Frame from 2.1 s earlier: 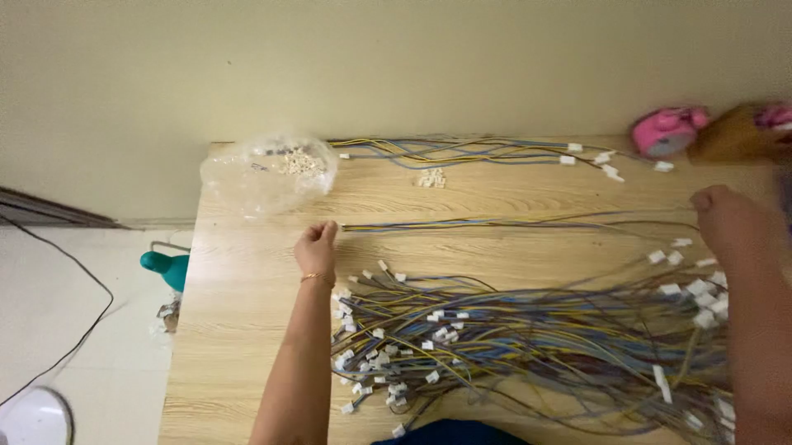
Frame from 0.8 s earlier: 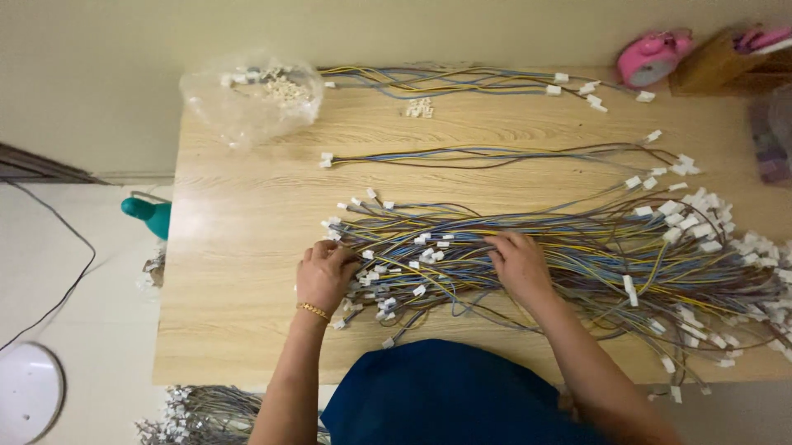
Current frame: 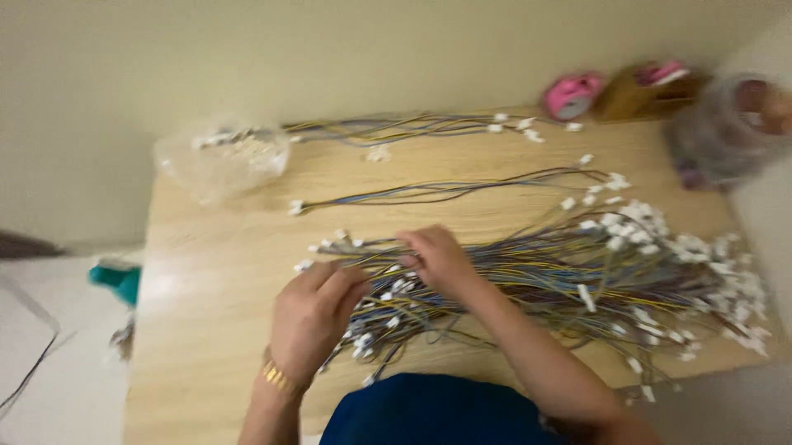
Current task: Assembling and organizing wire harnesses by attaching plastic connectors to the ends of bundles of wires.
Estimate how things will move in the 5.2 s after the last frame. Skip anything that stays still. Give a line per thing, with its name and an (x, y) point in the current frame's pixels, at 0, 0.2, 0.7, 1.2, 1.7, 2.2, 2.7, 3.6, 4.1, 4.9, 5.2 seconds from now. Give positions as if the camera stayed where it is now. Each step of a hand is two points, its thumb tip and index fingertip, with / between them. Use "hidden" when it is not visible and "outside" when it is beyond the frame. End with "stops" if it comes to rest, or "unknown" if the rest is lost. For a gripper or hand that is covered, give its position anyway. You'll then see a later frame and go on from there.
three-wire harness with white connectors: (464, 253) (485, 235) (470, 220) (461, 214) (497, 216) (495, 220) (454, 242) (498, 226) (509, 233) stops
small white plastic clip: hidden hidden hidden hidden hidden hidden (367, 166) (427, 257) (414, 261) (419, 261) (420, 269)
left hand: (366, 284)/(362, 279) (312, 297)/(303, 288) (287, 289)/(287, 287) (287, 294)/(292, 279) (322, 268)/(326, 249) (366, 281)/(370, 274) (360, 285)/(365, 279) (367, 255)/(373, 241) (377, 259)/(386, 249) stops
right hand: (402, 263)/(403, 224) (470, 232)/(459, 228) (625, 143)/(631, 139) (601, 158)/(583, 165) (673, 158)/(678, 166) (396, 164)/(399, 163) (367, 169)/(365, 167) (435, 256)/(425, 249) (420, 268)/(416, 259) (429, 257)/(419, 255) (432, 266)/(419, 263)

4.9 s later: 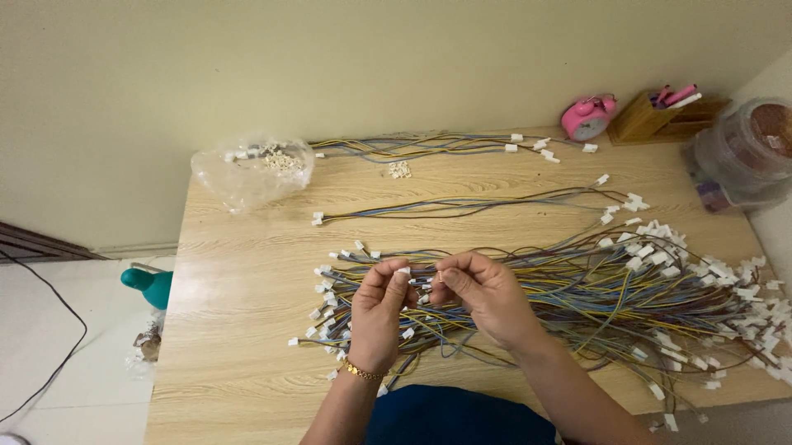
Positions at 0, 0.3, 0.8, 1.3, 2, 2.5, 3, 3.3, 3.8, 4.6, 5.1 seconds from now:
three-wire harness with white connectors: (532, 252) (531, 251) (531, 253) (533, 253) (533, 254) (530, 254) (530, 253) (530, 253) (528, 252) (513, 251) (499, 255)
left hand: (403, 273)/(407, 267) (402, 271)/(406, 265) (399, 272)/(405, 262) (411, 279)/(417, 273) (405, 277)/(408, 269) (411, 282)/(412, 273) (418, 284)/(421, 268) (417, 286)/(418, 275) (418, 287)/(418, 277) (376, 282)/(378, 274) (367, 289)/(369, 286)
right hand: (451, 274)/(441, 271) (454, 283)/(440, 279) (458, 273)/(446, 259) (444, 276)/(437, 265) (443, 277)/(436, 264) (438, 282)/(432, 274) (436, 284)/(428, 275) (436, 284)/(431, 269) (438, 283)/(430, 275) (439, 222)/(440, 217) (402, 194)/(412, 188)

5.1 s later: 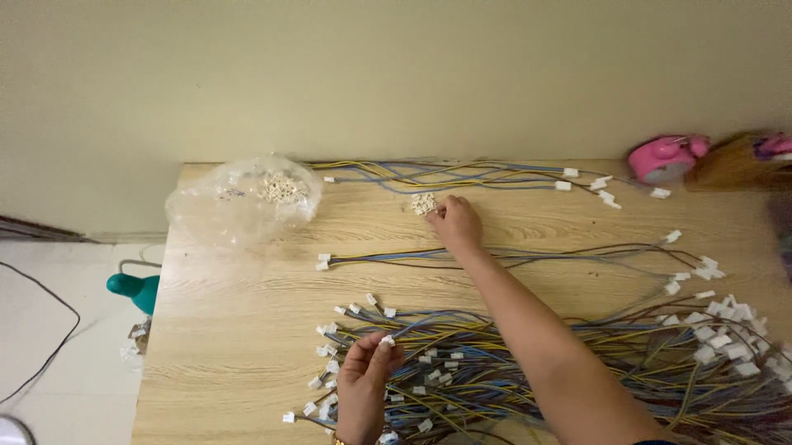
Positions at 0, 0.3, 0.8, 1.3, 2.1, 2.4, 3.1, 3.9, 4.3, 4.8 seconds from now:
three-wire harness with white connectors: (544, 321) (531, 320) (592, 392) outside (621, 443) outside (611, 425) (510, 263) (490, 251) (500, 272)
small white plastic clip: (437, 211) (438, 211) (442, 359) (437, 361) (436, 359) (438, 359) hidden hidden hidden hidden
left hand: (382, 345)/(385, 339) (383, 341)/(386, 338) (403, 329)/(406, 317) (414, 358)/(420, 346) (426, 366)/(428, 353) (426, 361)/(429, 346) (421, 355)/(423, 341) (311, 267)/(310, 260) (323, 263)/(311, 253) (389, 303)/(387, 299)
right hand: (427, 217)/(439, 210) (436, 210)/(440, 210) (448, 367)/(445, 364) (446, 365)/(436, 358) (447, 365)/(440, 358) (446, 365)/(437, 356) (447, 368)/(439, 367) (698, 235)/(704, 236) (564, 261)/(576, 226) outside

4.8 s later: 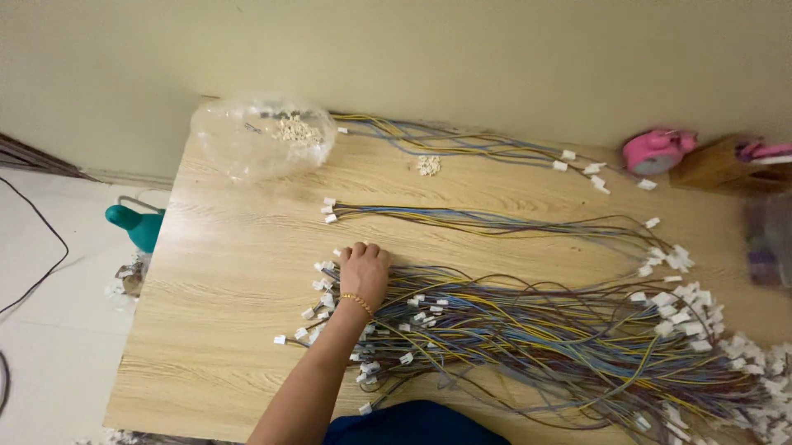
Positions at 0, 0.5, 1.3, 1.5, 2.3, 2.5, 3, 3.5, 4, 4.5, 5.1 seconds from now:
three-wire harness with white connectors: hidden hidden (517, 342) (518, 364) (482, 279) (475, 291) (521, 276) (515, 279) (524, 279) (558, 302) (565, 319)
small white plastic clip: hidden hidden hidden hidden hidden hidden hidden (425, 178) (442, 198) (464, 325) (454, 349)
left hand: (386, 262)/(384, 259) (377, 271)/(370, 253) (379, 333)/(375, 322) (386, 363)/(389, 349) (295, 289)/(310, 281) (277, 279)/(288, 268) (374, 298)/(385, 290) (379, 316)/(388, 309) (377, 292)/(388, 283) (402, 294)/(412, 286) (406, 308)/(416, 303)
right hand: (488, 401)/(513, 342) (530, 334)/(542, 302) (451, 396)/(464, 342) (449, 361)/(453, 325) (609, 308)/(603, 296) (636, 339)/(637, 326) (609, 286)/(616, 248) (423, 182)/(429, 175) (444, 194)/(447, 199) (467, 329)/(460, 320) (457, 360)/(449, 340)

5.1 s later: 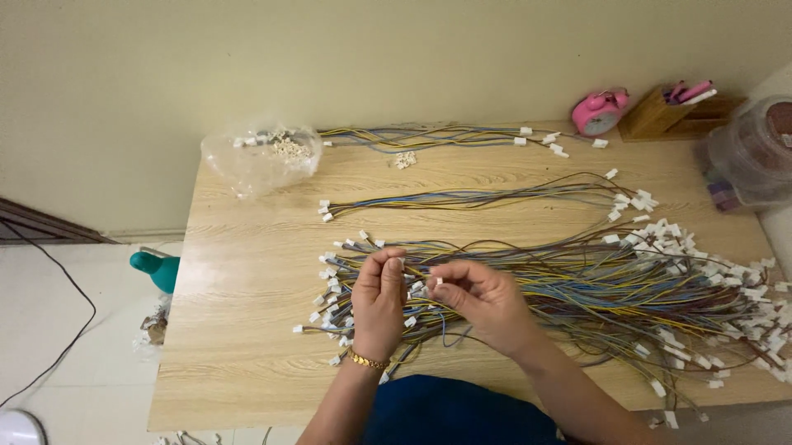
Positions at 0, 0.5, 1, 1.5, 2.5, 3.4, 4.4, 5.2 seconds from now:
three-wire harness with white connectors: (526, 246) (534, 246) (533, 248) (531, 248) (517, 251) (498, 239) (521, 245) (526, 248)
small white plastic clip: (438, 282) (431, 277) (426, 271) (426, 271) hidden hidden hidden hidden
small white plastic clip: hidden hidden hidden hidden hidden (413, 179) (406, 262) (414, 259)
left hand: (395, 261)/(404, 257) (421, 273)/(425, 268) (414, 276)/(417, 266) (413, 276)/(413, 269) (379, 274)/(382, 267) (376, 276)/(380, 272) (393, 264)/(396, 253) (402, 264)/(403, 253)
right hand: (441, 290)/(433, 277) (441, 277)/(434, 273) (437, 276)/(433, 269) (435, 276)/(428, 270) (429, 231)/(434, 232) (414, 177)/(418, 174) (417, 261)/(407, 262) (425, 258)/(415, 263)

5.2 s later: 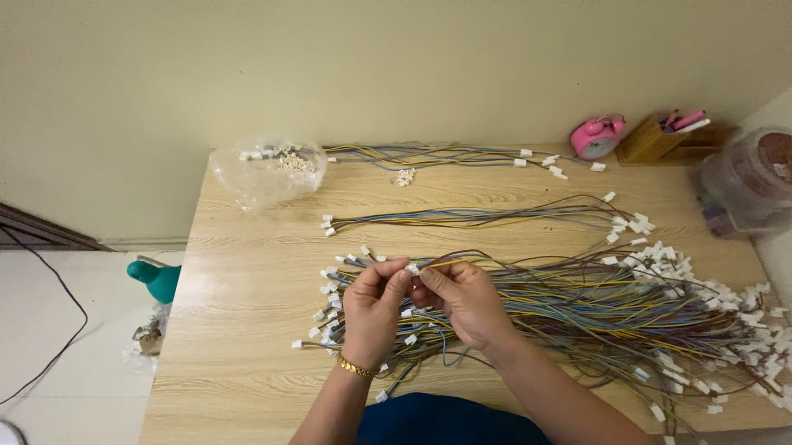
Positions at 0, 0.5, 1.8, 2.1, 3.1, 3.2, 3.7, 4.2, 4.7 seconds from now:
three-wire harness with white connectors: (526, 262) (522, 260) (480, 213) (479, 213) (479, 213) (479, 213) hidden hidden hidden
three-wire harness with white connectors: hidden hidden hidden hidden (503, 320) (491, 309) (519, 271) (503, 279) (493, 277)
small heap of white plastic clips: (405, 178) (405, 178) (405, 178) (405, 178) (405, 178) (405, 178) (405, 178) (405, 178) (415, 198)
left hand: (405, 276)/(406, 265) (393, 276)/(396, 266) (324, 241)/(316, 231) (383, 270)/(377, 255) (396, 343)/(393, 335) (408, 362)/(405, 350) (334, 310)/(336, 307) (384, 313)/(386, 307) (374, 311)/(376, 306)
right hand: (428, 270)/(418, 275) (429, 288)/(427, 291) (544, 231)/(545, 212) (476, 295)/(475, 279) (440, 310)/(449, 267) (443, 299)/(441, 282) (674, 216)/(682, 218) (426, 193)/(419, 187) (430, 206)/(418, 198)

